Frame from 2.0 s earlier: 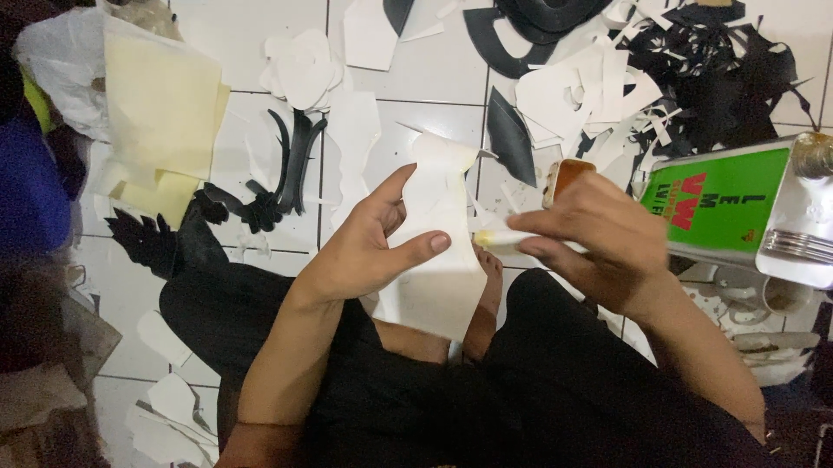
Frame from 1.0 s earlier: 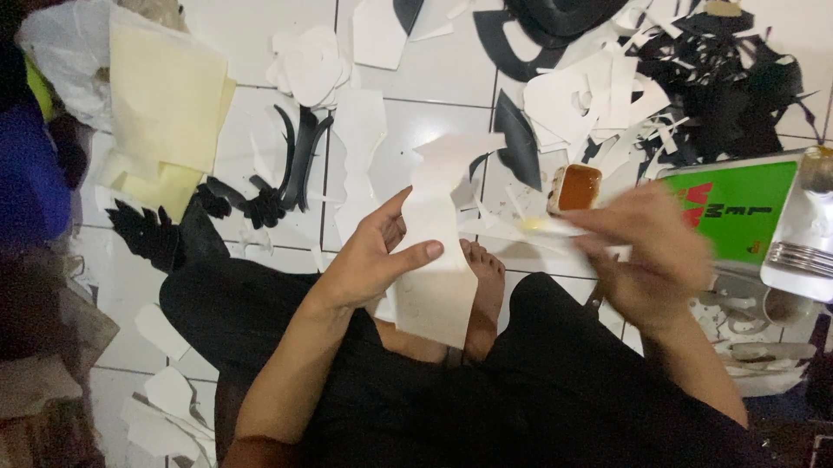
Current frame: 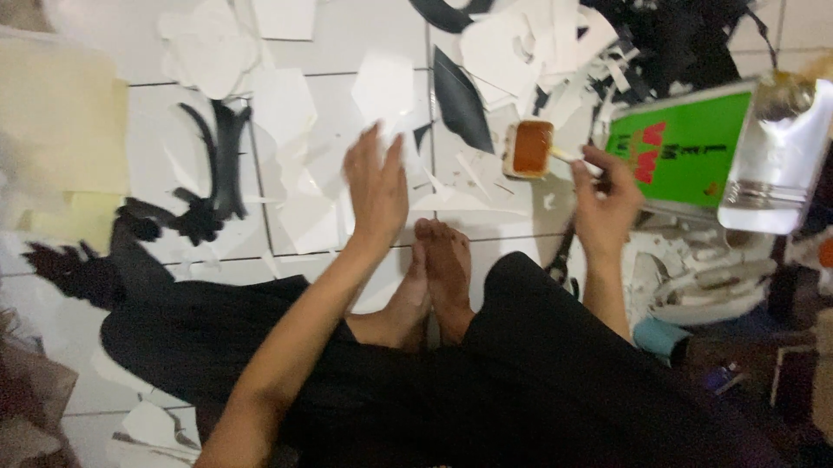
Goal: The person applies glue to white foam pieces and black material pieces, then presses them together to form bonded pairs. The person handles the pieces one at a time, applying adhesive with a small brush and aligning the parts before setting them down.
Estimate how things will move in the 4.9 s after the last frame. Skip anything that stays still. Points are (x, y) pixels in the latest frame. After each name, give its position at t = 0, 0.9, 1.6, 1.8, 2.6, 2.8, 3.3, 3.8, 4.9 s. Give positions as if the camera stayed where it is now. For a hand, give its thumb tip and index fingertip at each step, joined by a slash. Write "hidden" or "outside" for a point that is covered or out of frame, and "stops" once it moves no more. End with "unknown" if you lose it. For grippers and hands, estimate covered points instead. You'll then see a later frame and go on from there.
white wavy-edged foam piece: (391, 120) (325, 200) stops
small white glue brush: (577, 162) (558, 175) (559, 183) (541, 194) (519, 136) (518, 157) (513, 204) (480, 229) (491, 231)
black leaf-shaped material piece: hidden (326, 128) (333, 163) (341, 167) (436, 233) (446, 253) (395, 280) (408, 274) (412, 289)
left hand: (397, 166)/(399, 137) (298, 133)/(301, 125) (310, 172)/(305, 149) (323, 184)/(313, 158) (420, 277)/(409, 233) (375, 312)/(379, 215) (406, 229)/(413, 203) (420, 247)/(420, 218) (422, 261)/(430, 236)
right hand: (579, 163)/(588, 152) (552, 176)/(559, 169) (556, 178)/(558, 178) (546, 189)/(549, 185) (504, 163)/(538, 158) (500, 173)/(538, 173) (509, 219)/(548, 200) (479, 235)/(483, 221) (494, 231)/(485, 216)

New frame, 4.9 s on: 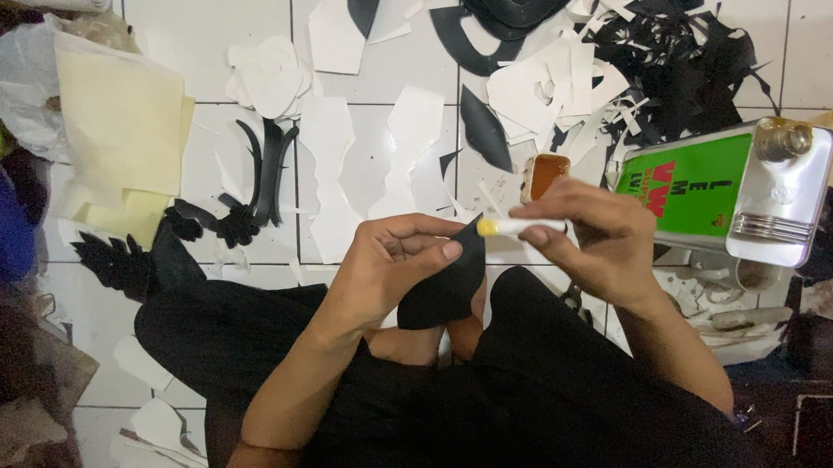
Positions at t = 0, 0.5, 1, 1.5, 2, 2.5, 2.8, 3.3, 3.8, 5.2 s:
small white glue brush: (521, 226) (504, 257) (497, 232) (503, 235) (501, 242) (498, 244) (495, 239) (498, 224) (518, 222) (499, 248)
black leaf-shaped material piece: (446, 278) (438, 266) (443, 263) (454, 257) (444, 263) (435, 256) (439, 254) (431, 234) (435, 235) (423, 205)
left hand: (458, 252)/(464, 235) (439, 229)/(443, 224) (443, 217)/(444, 211) (458, 266)/(456, 225) (438, 241)/(448, 229) (446, 265)/(452, 238) (454, 267)/(459, 230) (438, 228)/(441, 216) (446, 235)/(445, 220) (435, 234)/(440, 219)
right hand: (523, 225)/(515, 213) (507, 259)/(496, 249) (495, 234)/(490, 223) (504, 240)/(496, 227) (506, 241)/(492, 238) (507, 246)/(494, 246) (498, 243)/(489, 245) (502, 228)/(492, 228) (522, 225)/(517, 230) (508, 253)/(497, 257)

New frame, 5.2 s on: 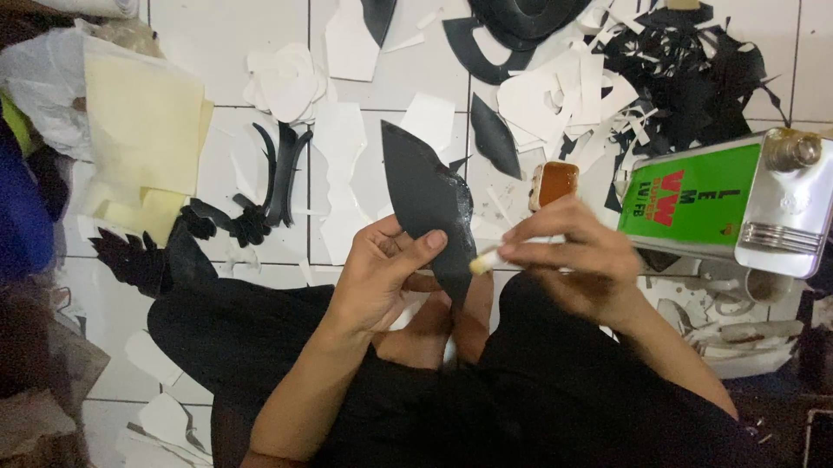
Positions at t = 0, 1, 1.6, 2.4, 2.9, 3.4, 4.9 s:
small white glue brush: (505, 252) (497, 257) (495, 265) (517, 234) (508, 250) (502, 254) (537, 232)
black leaf-shaped material piece: (431, 208) (412, 191) (418, 199) (437, 218) (428, 198) (420, 202) (447, 209)
left hand: (443, 237)/(447, 223) (437, 239)/(431, 213) (434, 228)/(427, 205) (451, 266)/(451, 225) (444, 257)/(445, 218) (438, 242)/(432, 212) (435, 258)/(454, 229)
right hand: (514, 257)/(503, 261) (510, 250)/(492, 264) (500, 265)/(493, 275) (534, 228)/(520, 243) (522, 242)/(509, 260) (519, 254)/(505, 264) (545, 227)/(543, 236)

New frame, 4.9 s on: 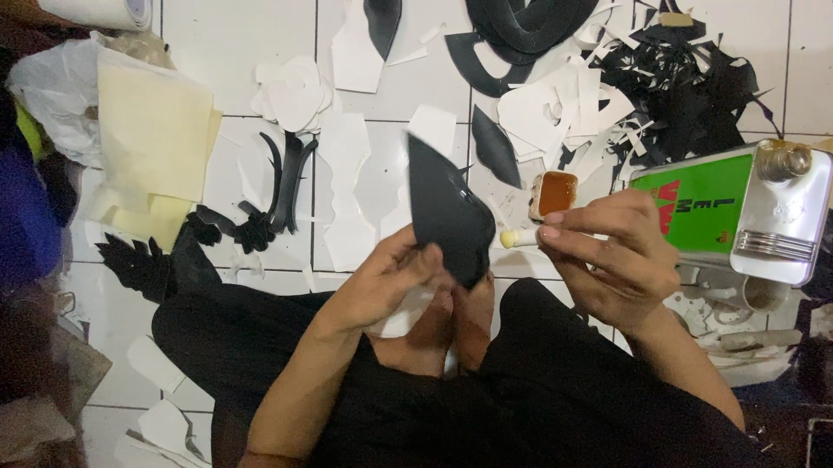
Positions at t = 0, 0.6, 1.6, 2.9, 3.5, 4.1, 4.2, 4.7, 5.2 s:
small white glue brush: (536, 237) (524, 239) (497, 242) (566, 207) (587, 206) (571, 191) (566, 190) (589, 205) (565, 228)
black leaf-shaped material piece: (449, 214) (433, 235) (442, 308) (367, 220) (470, 189) (483, 203) stops
black leaf-shaped material piece: (496, 147) (496, 147) (496, 147) (496, 147) (496, 147) (496, 147) (492, 137) (489, 134) (435, 144)
left hand: (437, 262)/(455, 234) (427, 237)/(436, 230) (450, 295)/(457, 248) (364, 221)/(359, 205) (464, 190)/(457, 181) (480, 169)/(479, 159) (490, 161)/(500, 154) (494, 165)/(503, 152) (417, 144)/(418, 132)
right hand: (545, 231)/(543, 240) (529, 239)/(526, 239) (506, 242)/(494, 243) (566, 212)/(572, 199) (583, 211)/(593, 199) (568, 188)/(573, 182) (561, 186)/(566, 183) (580, 199)/(586, 195) (564, 229)/(572, 224)

